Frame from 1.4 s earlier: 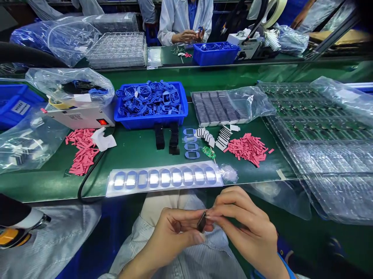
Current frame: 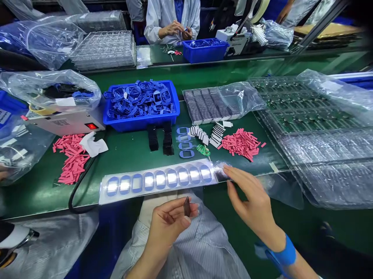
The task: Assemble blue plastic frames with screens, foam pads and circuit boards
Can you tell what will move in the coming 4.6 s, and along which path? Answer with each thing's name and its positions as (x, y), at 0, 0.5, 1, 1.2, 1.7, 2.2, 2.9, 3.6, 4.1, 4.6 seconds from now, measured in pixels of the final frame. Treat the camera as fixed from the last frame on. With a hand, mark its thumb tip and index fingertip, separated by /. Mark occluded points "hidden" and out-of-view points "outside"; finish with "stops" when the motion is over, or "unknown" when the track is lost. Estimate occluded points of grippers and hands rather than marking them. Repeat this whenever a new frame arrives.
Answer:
small dark rectangular screen: (187, 207) (204, 228) (201, 222) (201, 224) (202, 223) (185, 201) (201, 171) (212, 151) (209, 149) (213, 148)
left hand: (192, 217)/(189, 198) (190, 218)/(218, 225) (203, 227)/(207, 207) (205, 233)/(208, 211) (206, 233)/(209, 209) (186, 202)/(189, 191) (199, 223)/(184, 181) (166, 112)/(166, 103) (162, 91)/(160, 85) unknown
right hand: (226, 187)/(220, 173) (198, 239)/(204, 218) (210, 207)/(209, 215) (211, 208)/(207, 214) (209, 208)/(209, 216) (232, 172)/(232, 175) (201, 220)/(193, 192) (217, 152)/(210, 149) (216, 151)/(208, 149) (216, 149)/(211, 147)

